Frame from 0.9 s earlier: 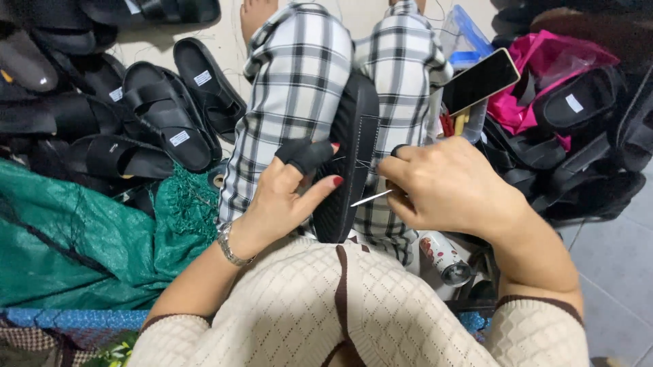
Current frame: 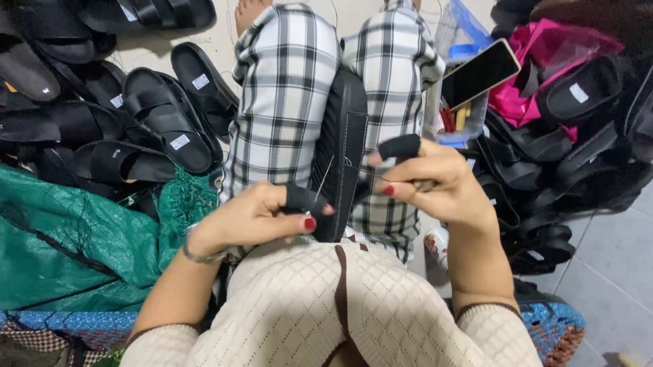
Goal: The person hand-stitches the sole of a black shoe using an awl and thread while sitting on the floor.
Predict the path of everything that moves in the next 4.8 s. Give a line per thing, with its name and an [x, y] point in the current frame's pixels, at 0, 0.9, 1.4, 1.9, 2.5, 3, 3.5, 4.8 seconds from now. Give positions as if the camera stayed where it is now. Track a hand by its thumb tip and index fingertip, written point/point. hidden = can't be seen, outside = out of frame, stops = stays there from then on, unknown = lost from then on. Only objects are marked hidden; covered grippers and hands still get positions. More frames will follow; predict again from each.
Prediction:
stitching awl: [410, 185] [391, 156] [389, 156] [367, 154] [386, 156] [402, 158] [395, 174] hidden
thin sewing thread: [324, 178] [319, 160] [322, 162] [320, 159] [336, 150] [347, 150] [331, 153] [334, 152]
left hand: [312, 212]/[311, 216] [285, 164]/[260, 82] [333, 198]/[341, 105] [332, 186]/[318, 127] [349, 186]/[329, 158] [339, 192]/[317, 123] [337, 167]/[322, 142] [238, 180]/[233, 188]
right hand: [387, 185]/[384, 187] [390, 167]/[362, 146] [396, 169]/[359, 146] [370, 158]/[358, 142] [385, 161]/[366, 145] [374, 166]/[375, 157] [390, 169]/[382, 156] [443, 114]/[448, 74]

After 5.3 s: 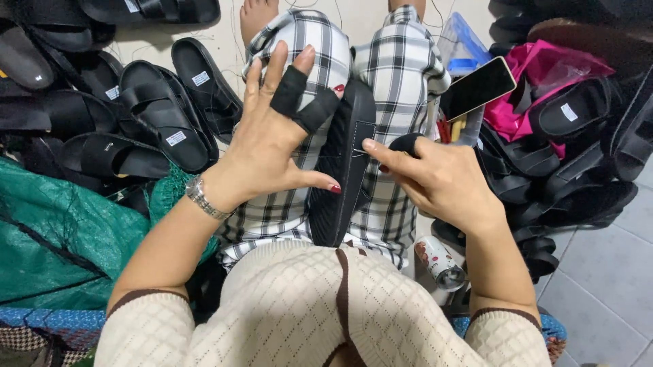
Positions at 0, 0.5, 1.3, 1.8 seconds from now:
thin sewing thread: [329, 157] [322, 156] [336, 147] [353, 149]
left hand: [333, 190]/[341, 97] [343, 189]/[345, 102] [346, 187]/[327, 158] [327, 171]/[312, 119]
right hand: [395, 168]/[368, 142] [380, 166]/[358, 139] [380, 161]/[360, 143] [367, 177]/[376, 150]

